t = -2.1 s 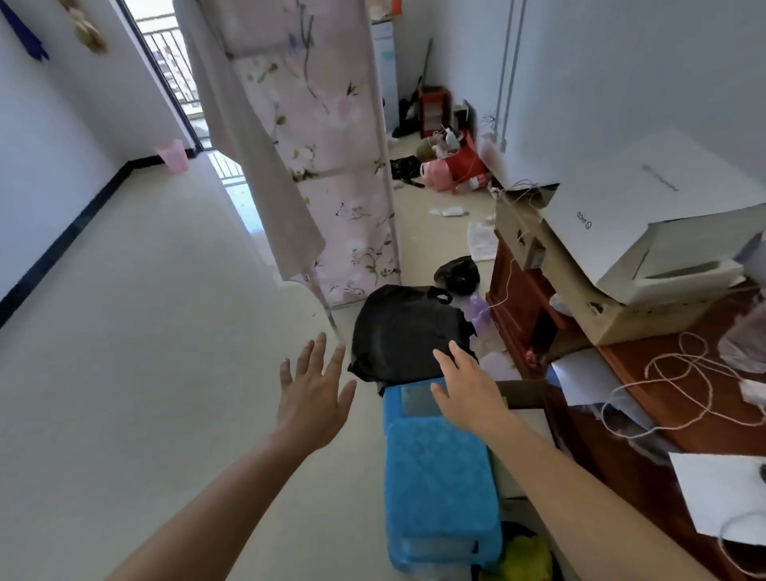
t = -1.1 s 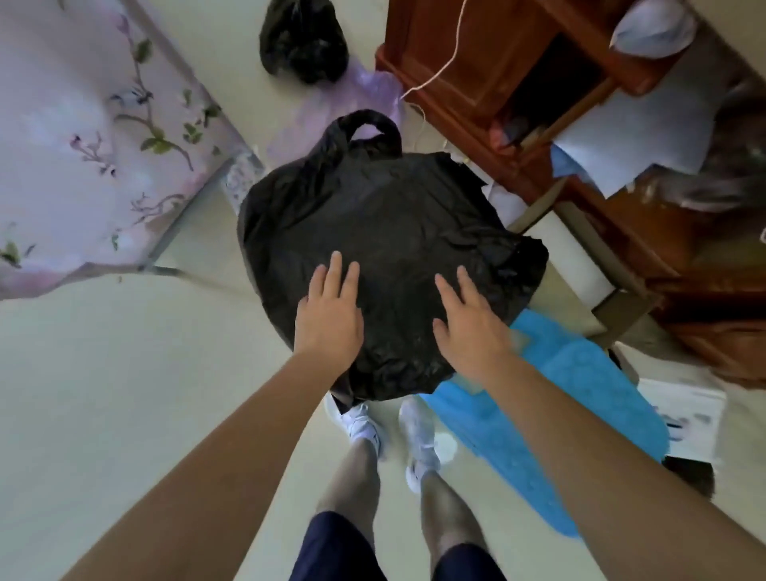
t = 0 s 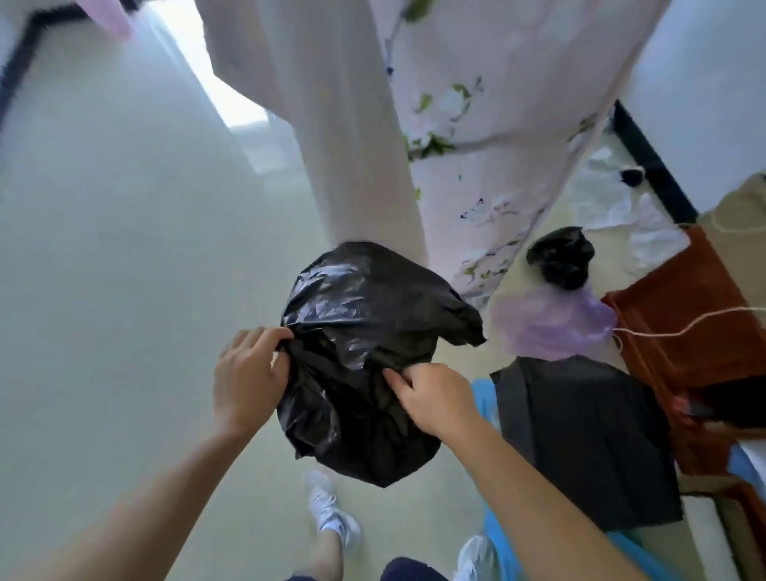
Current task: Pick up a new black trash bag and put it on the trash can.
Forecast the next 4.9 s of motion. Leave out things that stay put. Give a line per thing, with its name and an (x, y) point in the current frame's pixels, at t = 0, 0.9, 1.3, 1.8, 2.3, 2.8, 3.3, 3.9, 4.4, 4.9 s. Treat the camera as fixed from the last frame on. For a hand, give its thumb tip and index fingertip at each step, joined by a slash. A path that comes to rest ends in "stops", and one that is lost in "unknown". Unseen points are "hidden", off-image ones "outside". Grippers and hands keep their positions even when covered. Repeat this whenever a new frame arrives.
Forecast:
empty black trash bag: (363, 357) outside outside outside outside outside outside outside outside outside
left hand: (280, 357)/(287, 341) outside outside outside outside outside outside outside outside outside
right hand: (388, 368)/(409, 392) (18, 43)/outside outside outside outside outside outside outside outside outside

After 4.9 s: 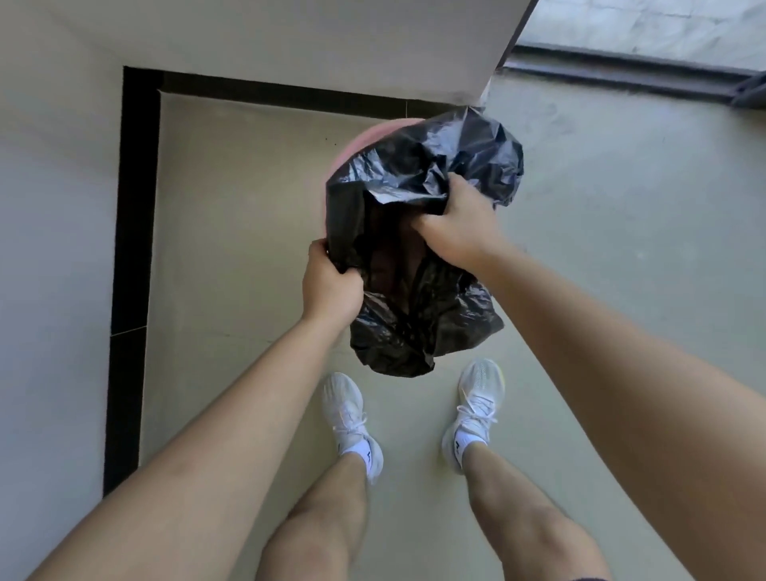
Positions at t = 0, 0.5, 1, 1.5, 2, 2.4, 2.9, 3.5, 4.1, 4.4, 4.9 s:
empty black trash bag: (407, 252) (396, 253) (362, 194) (364, 198) (376, 181) (372, 170) (379, 145) (378, 154) (383, 163) (386, 143) (375, 164)
left hand: (348, 269)/(342, 248) (337, 203)/(320, 195) (317, 136)/(302, 112) (305, 155)/(290, 148) (311, 143)/(319, 139) (319, 139)/(314, 141) (293, 118)/(291, 128) (279, 107)/(282, 106) (311, 183)/(299, 157) (339, 143)/(302, 113) (367, 241)/(386, 233)
right hand: (417, 215)/(427, 191) (421, 230)/(426, 222) (392, 191)/(409, 163) (488, 119)/(477, 126) (440, 121)/(456, 127) (460, 104)/(449, 102) (445, 90)/(442, 103) (447, 104)/(461, 98) (458, 163)/(463, 125) (461, 126)/(494, 123) (461, 166)/(459, 177)

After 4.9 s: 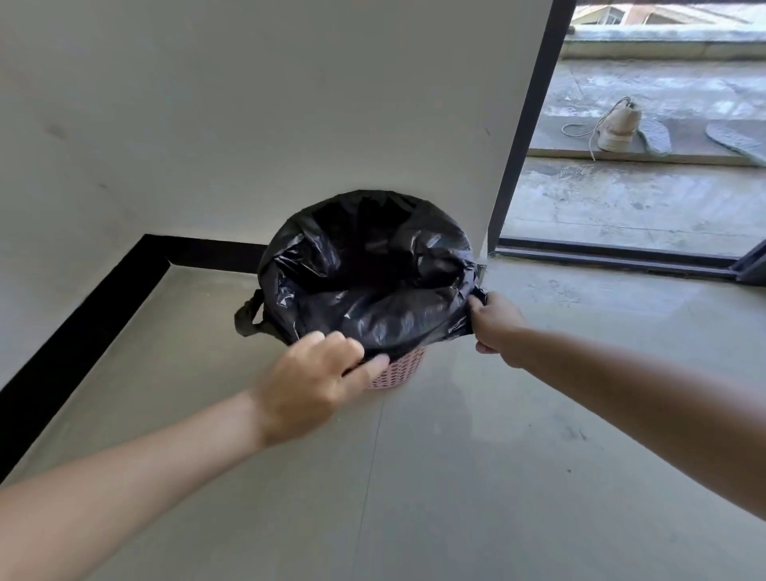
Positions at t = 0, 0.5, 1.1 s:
left hand: (349, 355)/(378, 348) (239, 302)/(255, 330) (335, 302)/(336, 274)
right hand: (472, 295)/(471, 311) (486, 237)/(481, 254) (410, 293)/(411, 274)

